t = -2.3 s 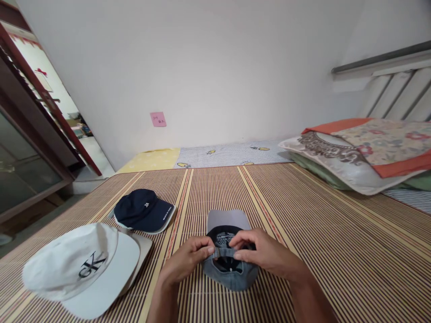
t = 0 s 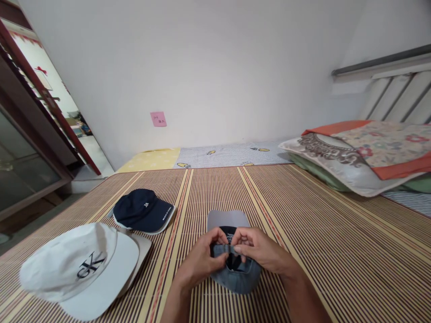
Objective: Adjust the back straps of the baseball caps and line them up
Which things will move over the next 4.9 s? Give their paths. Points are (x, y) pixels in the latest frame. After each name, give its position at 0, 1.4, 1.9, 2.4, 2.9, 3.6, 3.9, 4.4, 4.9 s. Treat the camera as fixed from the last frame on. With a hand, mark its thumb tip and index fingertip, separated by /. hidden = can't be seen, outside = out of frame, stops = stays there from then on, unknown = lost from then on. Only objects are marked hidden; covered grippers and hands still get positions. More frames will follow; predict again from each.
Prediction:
left hand: (225, 256)/(226, 247) (228, 250)/(226, 242) (230, 251)/(228, 242) (229, 251)/(227, 243) (230, 247)/(227, 241) (224, 247)/(225, 243) (224, 242)/(224, 238) (219, 239)/(217, 240) (222, 237)/(218, 243)
right hand: (235, 249)/(234, 249) (232, 243)/(234, 243) (232, 245)/(235, 240) (230, 243)/(233, 241) (227, 244)/(230, 239) (229, 251)/(227, 241) (229, 246)/(227, 241) (232, 240)/(230, 234) (231, 242)/(228, 235)

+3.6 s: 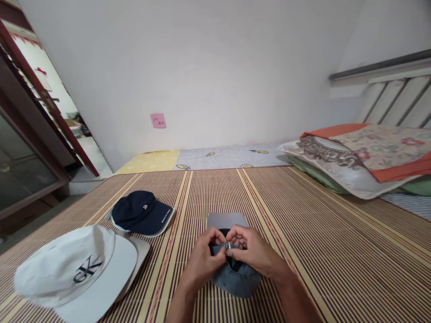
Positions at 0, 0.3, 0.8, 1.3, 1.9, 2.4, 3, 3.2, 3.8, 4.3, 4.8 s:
gray baseball cap: (232, 255) (232, 255) (232, 253) (232, 253) (232, 253) (229, 253) (231, 256) (232, 260) (231, 258) (233, 261) (231, 267)
left hand: (223, 250)/(225, 246) (224, 245)/(224, 241) (219, 242)/(216, 243) (222, 240)/(218, 246) (221, 248)/(220, 247) (210, 247)/(205, 250) (217, 256)/(207, 261) (219, 259)/(207, 262) (219, 261)/(211, 266) (216, 260)/(209, 266) (201, 245)/(206, 234)
right hand: (228, 254)/(227, 244) (229, 249)/(226, 244) (231, 243)/(229, 237) (230, 245)/(227, 238) (232, 245)/(227, 238) (244, 259)/(236, 250) (246, 253)/(249, 254) (246, 263)/(245, 257) (245, 271)/(238, 264) (255, 242)/(248, 241) (262, 242)/(251, 233)

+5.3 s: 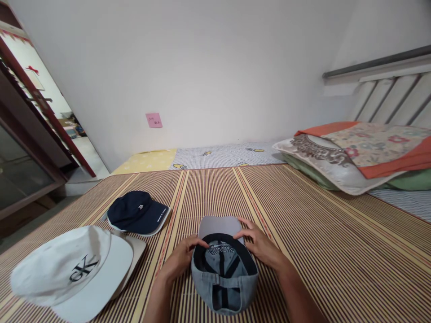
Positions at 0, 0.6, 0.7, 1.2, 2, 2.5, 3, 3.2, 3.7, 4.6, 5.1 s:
gray baseball cap: (224, 264) (224, 238) (228, 240) (229, 256) (225, 257) (226, 263) (230, 265) (231, 261) (227, 255) stops
left hand: (205, 248)/(210, 249) (206, 232)/(205, 235) (209, 234)/(209, 237) (205, 232)/(211, 229) (200, 233)/(211, 232) (192, 225)/(208, 227) (195, 225)/(208, 229) (199, 226)/(207, 227) (197, 226)/(202, 221) (199, 228)/(203, 228) (212, 244)/(210, 234)
right hand: (245, 244)/(233, 239) (243, 223)/(240, 228) (242, 224)/(242, 231) (248, 224)/(237, 227) (252, 215)/(235, 213) (248, 217)/(230, 214) (258, 222)/(239, 218) (259, 219)/(242, 218) (247, 217)/(241, 214) (246, 219)/(243, 220) (246, 219)/(244, 218)

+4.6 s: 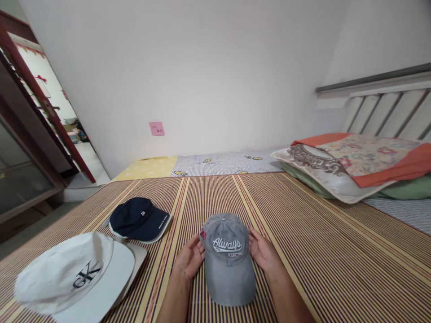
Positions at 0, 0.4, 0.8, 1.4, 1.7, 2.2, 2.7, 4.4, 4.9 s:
gray baseball cap: (228, 257) (229, 260) (216, 243) (214, 226) (229, 198) (265, 197) (266, 199) hidden (270, 201)
left hand: (200, 235)/(205, 235) (214, 251)/(212, 241) (198, 241)/(195, 229) (195, 237)/(191, 221) (204, 238)/(204, 229) (211, 240)/(214, 234) stops
right hand: (246, 226)/(243, 228) (246, 227)/(244, 225) (242, 228)/(240, 231) (240, 222)/(239, 224) (248, 198)/(250, 197) (287, 198)/(283, 199) (281, 215)/(287, 213) unknown

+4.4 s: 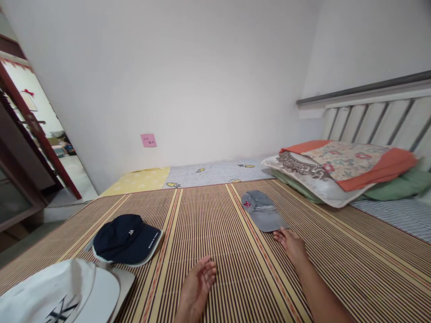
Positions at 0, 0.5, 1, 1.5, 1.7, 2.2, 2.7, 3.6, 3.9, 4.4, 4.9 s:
left hand: (206, 260)/(209, 255) (206, 260)/(208, 254) (206, 261)/(209, 256) (207, 261)/(209, 256) (206, 261)/(209, 256) (206, 261)/(210, 256) (206, 260)/(209, 256) (206, 261)/(209, 257) (208, 262)/(209, 265) (209, 264)/(212, 278) (224, 292)/(221, 285)

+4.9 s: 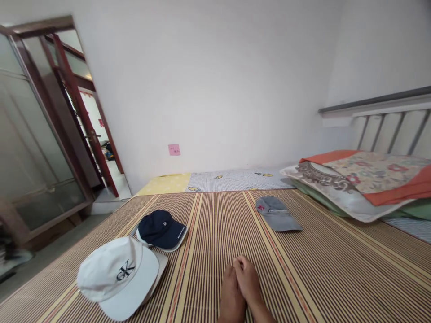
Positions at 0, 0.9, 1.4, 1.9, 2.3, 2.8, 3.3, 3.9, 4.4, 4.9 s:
navy baseball cap: (161, 230) (161, 230) (159, 229) (166, 222) (172, 216) (214, 219) (237, 224) (235, 233) (229, 232) (233, 235)
left hand: (241, 275)/(239, 269) (173, 236)/(177, 233) (177, 246)/(174, 236) unknown
right hand: (234, 256)/(234, 267) (232, 253)/(233, 262) (233, 252)/(234, 261) (232, 254)/(234, 261) (231, 253)/(233, 261) (237, 241)/(232, 251) (259, 232)/(251, 233) (254, 238)/(250, 235) (248, 244)/(245, 232) (246, 245)/(248, 233)

